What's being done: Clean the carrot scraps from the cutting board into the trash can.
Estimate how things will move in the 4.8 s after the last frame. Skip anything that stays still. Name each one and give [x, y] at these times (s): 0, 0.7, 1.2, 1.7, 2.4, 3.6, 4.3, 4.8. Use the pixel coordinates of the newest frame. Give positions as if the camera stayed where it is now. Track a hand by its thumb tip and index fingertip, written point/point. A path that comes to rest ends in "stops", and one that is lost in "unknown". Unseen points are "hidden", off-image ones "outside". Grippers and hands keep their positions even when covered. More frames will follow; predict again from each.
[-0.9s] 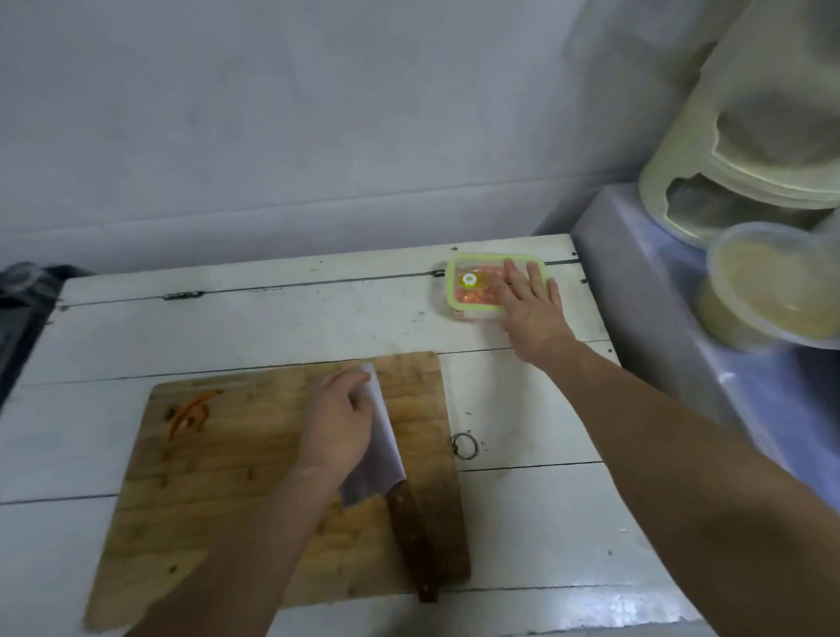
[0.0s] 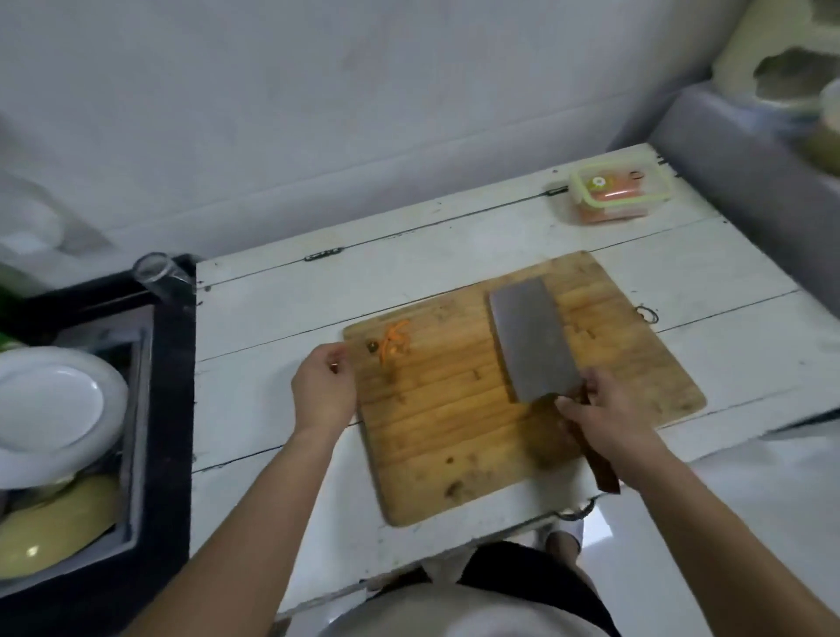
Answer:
cleaver with wooden handle: [551, 374] [415, 399] [428, 420] outside outside hidden outside outside
orange carrot scraps: [390, 341] [388, 341] [408, 353] [531, 548] outside hidden outside outside
left hand: [341, 362]/[348, 349] [368, 359]/[394, 344] [307, 364]/[332, 351] [391, 528]/[431, 516] outside unknown
right hand: [560, 402]/[563, 389] [424, 406]/[436, 375] [443, 438]/[437, 408] outside unknown

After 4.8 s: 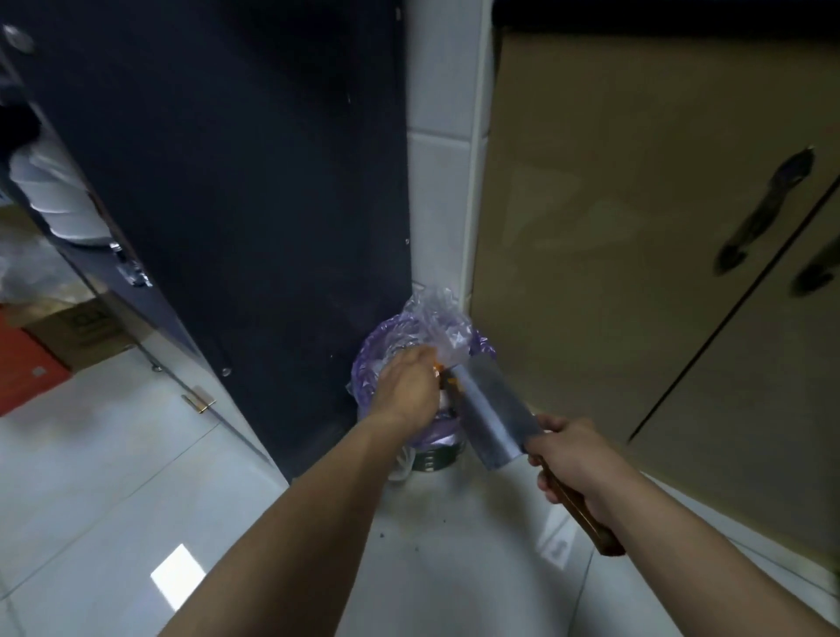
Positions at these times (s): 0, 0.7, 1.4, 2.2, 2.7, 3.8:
left hand: [440, 392]/[440, 355] [405, 399]/[407, 375] unknown
right hand: [532, 445]/[527, 422] [548, 444]/[541, 437] unknown

